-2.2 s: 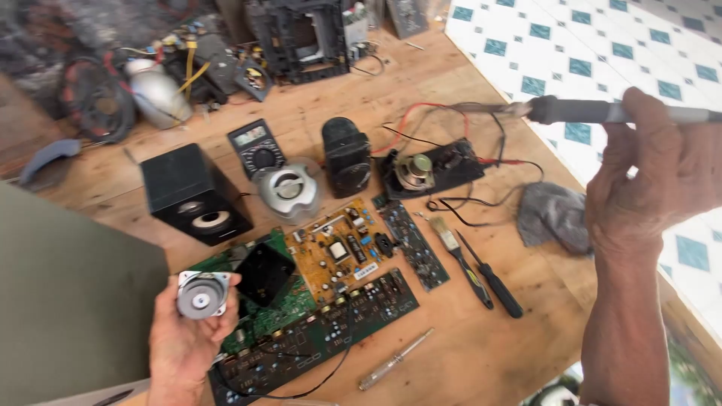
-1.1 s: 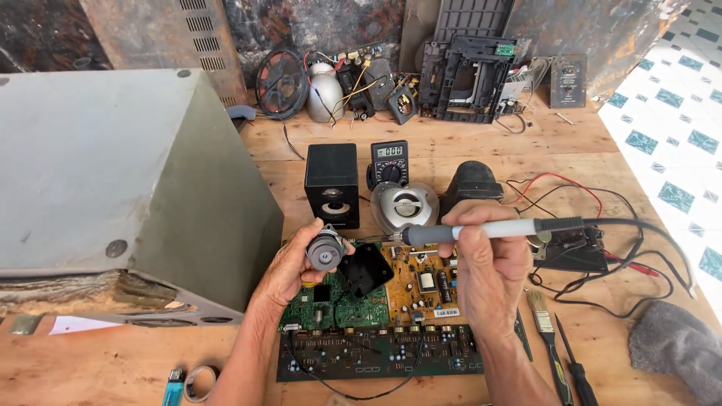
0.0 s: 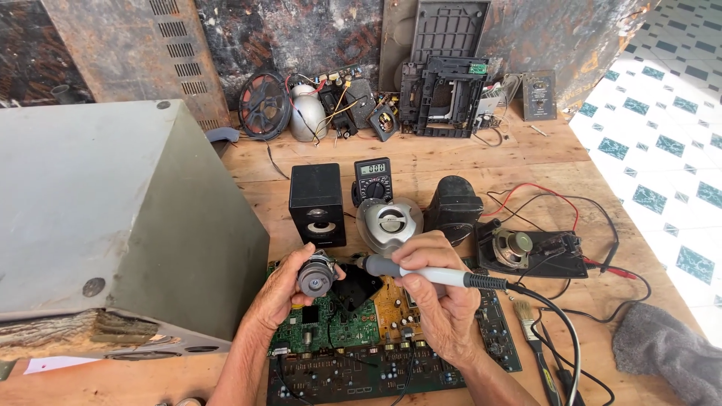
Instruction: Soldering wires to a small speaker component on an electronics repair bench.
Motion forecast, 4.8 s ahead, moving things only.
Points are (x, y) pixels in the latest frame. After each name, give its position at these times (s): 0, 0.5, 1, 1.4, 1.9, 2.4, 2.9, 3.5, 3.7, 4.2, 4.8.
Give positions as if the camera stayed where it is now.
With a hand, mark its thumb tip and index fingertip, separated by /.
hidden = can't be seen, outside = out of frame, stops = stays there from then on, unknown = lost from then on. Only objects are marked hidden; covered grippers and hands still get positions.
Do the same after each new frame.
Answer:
gray and white soldering iron: (420, 273) (436, 248) (413, 249) (405, 252) (432, 240) (403, 251) (401, 253) (402, 254) (409, 249) (412, 248) (417, 241)
left hand: (314, 243)/(339, 276) (309, 249)/(340, 275) (305, 260)/(331, 271) (297, 259)/(315, 270) (305, 278)/(317, 268) (294, 282)/(302, 263) (291, 283)/(307, 270) (300, 278)/(310, 264) (306, 280)/(310, 260) (302, 275)/(314, 268) (315, 274)/(311, 247)
right hand: (413, 277)/(402, 265) (418, 253)/(424, 238) (401, 252)/(401, 242) (392, 255)/(391, 246) (424, 241)/(425, 234) (393, 255)/(391, 245) (383, 257)/(373, 246) (360, 267)/(357, 254) (369, 261)/(364, 249) (373, 259)/(368, 250) (377, 250)/(377, 244)

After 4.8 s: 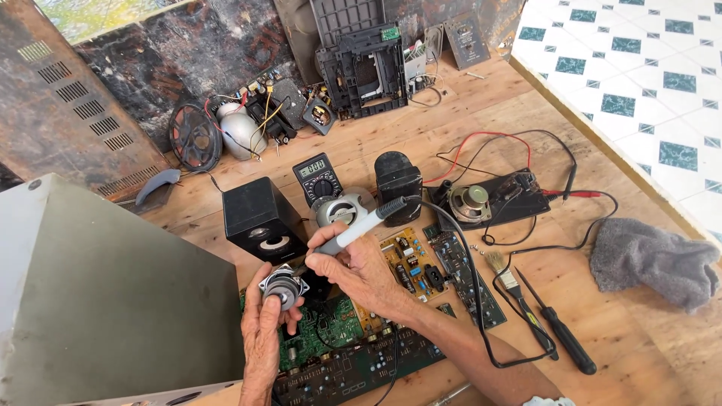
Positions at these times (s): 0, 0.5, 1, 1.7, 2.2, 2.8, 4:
small square-framed speaker driver: (283, 288) (279, 287) (280, 275) (283, 282) (263, 300) (270, 311) (274, 304)
gray and white soldering iron: (350, 235) (376, 213) (384, 221) (391, 217) (381, 221) (358, 231) (348, 248)
open black plastic speaker housing: (316, 284) (316, 284) (316, 284) (316, 284) (288, 275) (291, 285) (285, 286)
left hand: (271, 294)/(268, 266) (264, 292)/(266, 269) (264, 280)/(269, 256) (276, 286)/(276, 271) (259, 309)/(250, 292) (264, 318)/(262, 299) (266, 311)/(264, 295)
right hand: (309, 256)/(310, 250) (347, 220)/(345, 217) (353, 224)/(349, 223) (360, 220)/(356, 220) (351, 224)/(347, 224) (324, 240)/(324, 237) (313, 263)/(313, 256)

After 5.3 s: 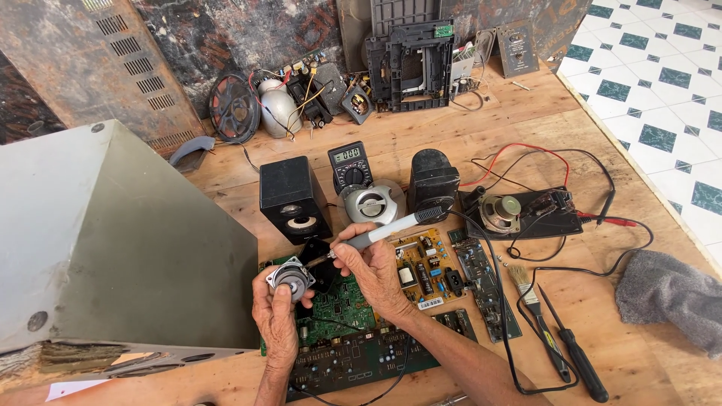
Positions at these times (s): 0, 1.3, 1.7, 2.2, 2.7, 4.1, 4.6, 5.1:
small square-framed speaker driver: (290, 281) (289, 281) (301, 266) (298, 258) (296, 257) (314, 232) (307, 232) (299, 231)
gray and white soldering iron: (375, 235) (369, 243) (383, 233) (393, 222) (379, 232) (404, 196) (416, 196) (396, 219)
open black plastic speaker housing: (318, 264) (318, 264) (318, 264) (311, 264) (309, 262) (288, 267) (297, 255) (304, 249)
left hand: (282, 285)/(281, 269) (279, 285)/(281, 269) (293, 266)/(293, 251) (291, 256)/(298, 246) (290, 255)/(298, 245) (318, 228)/(319, 220) (306, 229)/(311, 220) (293, 225)/(305, 217)
right hand: (340, 246)/(340, 238) (333, 255)/(334, 245) (341, 242)/(346, 235) (358, 225)/(360, 221) (341, 236)/(344, 230) (359, 206)/(364, 198) (368, 201)/(372, 198) (345, 222)/(350, 211)

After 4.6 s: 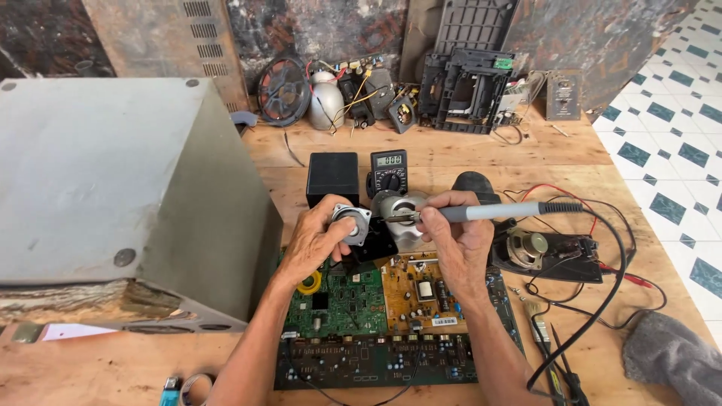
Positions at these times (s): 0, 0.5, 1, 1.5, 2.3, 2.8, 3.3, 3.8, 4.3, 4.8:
small square-framed speaker driver: (351, 224) (345, 223) (342, 223) (343, 223) (341, 222) (344, 223) (338, 219) stops
gray and white soldering iron: (476, 212) (455, 231) (453, 233) (452, 234) (443, 239) (444, 240) (451, 237) (441, 238) stops
open black plastic speaker housing: (372, 244) (386, 239) (383, 243) (383, 244) (379, 247) (381, 248) (378, 240) (374, 244) (379, 245) (379, 247)
left hand: (352, 222)/(356, 215) (342, 215)/(351, 210) (337, 215)/(347, 211) (337, 215)/(347, 212) (337, 214)/(347, 211) (339, 215)/(349, 212) (331, 210)/(341, 207) stops
right hand: (428, 208)/(430, 206) (405, 222)/(410, 213) (405, 226)/(410, 217) (402, 227)/(408, 219) (394, 233)/(400, 224) (394, 233)/(400, 225) (402, 229)/(408, 221) (392, 230)/(399, 223) stops

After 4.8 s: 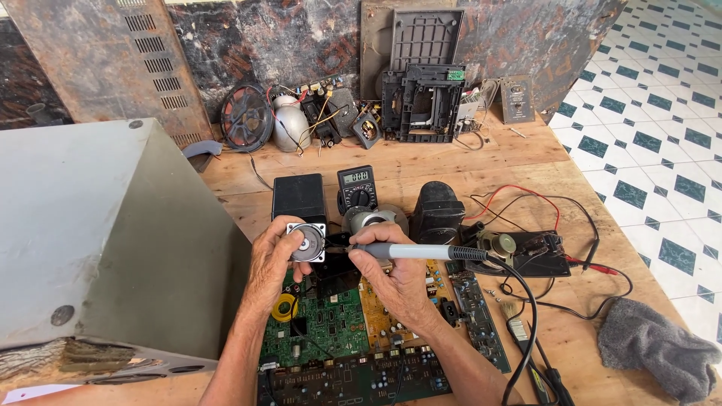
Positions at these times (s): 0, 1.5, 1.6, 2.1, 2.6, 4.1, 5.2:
small square-framed speaker driver: (306, 241) (306, 242) (306, 242) (306, 241) (305, 242) (314, 251) (315, 253)
gray and white soldering iron: (400, 250) (400, 250) (403, 250) (402, 249) (400, 248) (422, 223) (422, 217)
left hand: (298, 233)/(309, 228) (298, 233)/(309, 228) (297, 233)/(308, 228) (299, 232)/(310, 229) (299, 233)/(308, 229) (307, 245)/(319, 240) (310, 246)/(321, 241)
right hand: (354, 247)/(360, 239) (353, 248)/(361, 241) (358, 247)/(363, 239) (356, 246)/(363, 238) (354, 246)/(360, 237) (380, 231)/(380, 225) (385, 223)/(385, 219)

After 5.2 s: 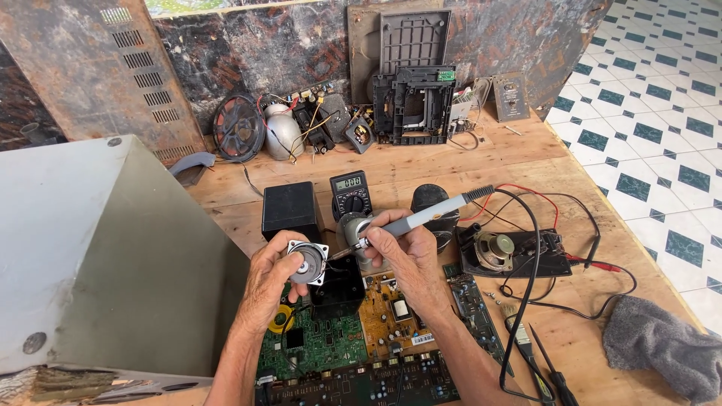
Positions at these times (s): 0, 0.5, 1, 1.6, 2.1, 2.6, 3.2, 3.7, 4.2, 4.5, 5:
small square-framed speaker driver: (306, 263) (305, 266) (306, 276) stops
gray and white soldering iron: (411, 222) (400, 221) (383, 225) (385, 247) (399, 261) (399, 260) (398, 256) stops
left hand: (300, 256)/(312, 250) (298, 258)/(309, 251) (297, 273)/(304, 263) (298, 276)/(302, 265) (298, 276)/(303, 263) (299, 276)/(303, 263) (300, 272)/(303, 261) (299, 270)/(303, 261) (308, 273)/(303, 260) (298, 272)/(301, 261) (298, 273)/(301, 262)
right hand: (373, 230)/(374, 226) (367, 230)/(369, 228) (346, 240)/(350, 238) (349, 258)/(350, 250) (367, 266)/(368, 257) (370, 266)/(369, 257) (370, 258)/(372, 255) stops

